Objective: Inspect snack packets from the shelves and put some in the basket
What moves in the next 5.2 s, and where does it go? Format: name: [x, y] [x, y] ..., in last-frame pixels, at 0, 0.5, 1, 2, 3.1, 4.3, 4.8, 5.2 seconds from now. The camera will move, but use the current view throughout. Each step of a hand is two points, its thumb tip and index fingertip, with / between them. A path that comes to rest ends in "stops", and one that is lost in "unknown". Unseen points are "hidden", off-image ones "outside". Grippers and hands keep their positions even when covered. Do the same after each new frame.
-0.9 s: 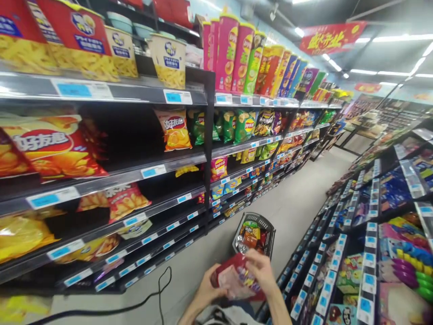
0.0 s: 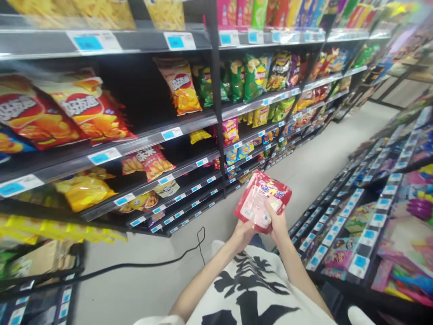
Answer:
red and yellow potato stick packet: [262, 202] [256, 208] [259, 208] [258, 209] [249, 204] [267, 214] stops
left hand: [255, 222]/[257, 205] [249, 222]/[252, 210] [254, 222]/[253, 208] [253, 222]/[253, 209] [254, 221]/[250, 210] [259, 244]/[269, 241] stops

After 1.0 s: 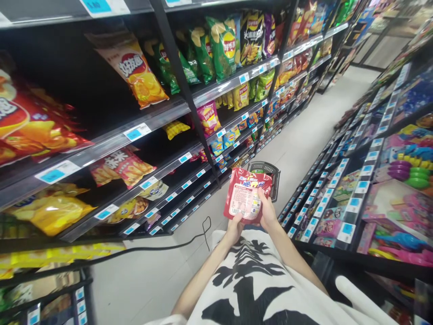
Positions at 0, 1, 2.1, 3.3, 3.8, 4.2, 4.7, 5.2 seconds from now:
red and yellow potato stick packet: [247, 196] [246, 198] [237, 193] [256, 201] stops
left hand: [243, 212]/[243, 197] [243, 212]/[242, 197] [244, 210]/[240, 199] [251, 232]/[260, 227] [251, 230]/[261, 225] [250, 231]/[259, 226] stops
right hand: [257, 189]/[253, 190] [255, 189]/[252, 192] [251, 193]/[258, 183] unknown

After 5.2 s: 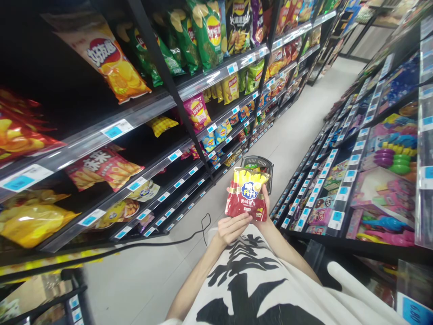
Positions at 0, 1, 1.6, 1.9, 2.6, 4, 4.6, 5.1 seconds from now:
red and yellow potato stick packet: [248, 194] [248, 195] [248, 195] [248, 194] [246, 194] [235, 195] stops
left hand: [245, 227]/[252, 223] [245, 225]/[252, 222] [245, 225]/[251, 223] [246, 224]/[251, 223] [244, 222]/[249, 222] [243, 215]/[245, 218] [244, 215]/[244, 214] [246, 216]/[240, 206]
right hand: [263, 184]/[239, 182] [261, 184]/[241, 182] [262, 184]/[240, 182] [261, 184]/[241, 182] [258, 184]/[240, 182] [251, 185]/[247, 192] [253, 185]/[247, 192] [252, 185]/[249, 195]

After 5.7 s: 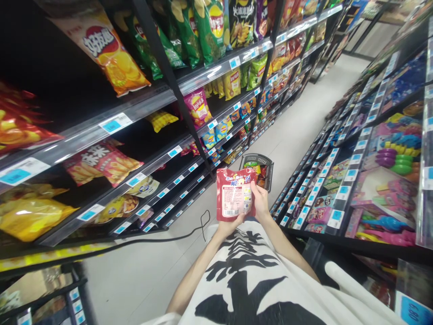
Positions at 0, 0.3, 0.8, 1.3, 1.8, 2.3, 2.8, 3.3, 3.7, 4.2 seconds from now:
red and yellow potato stick packet: [235, 193] [235, 193] [236, 193] [236, 193] [236, 192] [252, 205] [235, 205] [250, 194] stops
left hand: [245, 213]/[238, 198] [245, 213]/[237, 198] [246, 213]/[238, 202] [245, 212]/[242, 203] [246, 213]/[244, 216] [247, 226]/[251, 224] [221, 203]/[229, 224] [249, 219]/[251, 212] [243, 208]/[243, 199] [247, 213]/[246, 207]
right hand: [251, 183]/[247, 190] [252, 183]/[247, 190] [253, 183]/[247, 189] [254, 182]/[248, 189] [253, 183]/[248, 191] [255, 185]/[250, 178] [252, 192]/[250, 192] [261, 178]/[265, 188] [264, 176]/[270, 187] [262, 177]/[269, 188]

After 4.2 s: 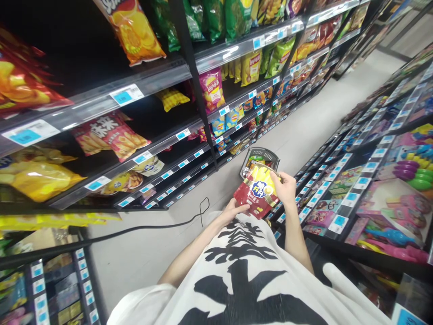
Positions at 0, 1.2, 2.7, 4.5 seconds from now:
red and yellow potato stick packet: [257, 190] [259, 193] [257, 194] [232, 172]
left hand: [250, 206]/[249, 200] [251, 208]/[251, 203] [250, 206]/[249, 208] [229, 187]/[227, 173]
right hand: [271, 173]/[276, 184] [271, 174]/[278, 184] [269, 174]/[275, 184] [232, 166]/[226, 168]

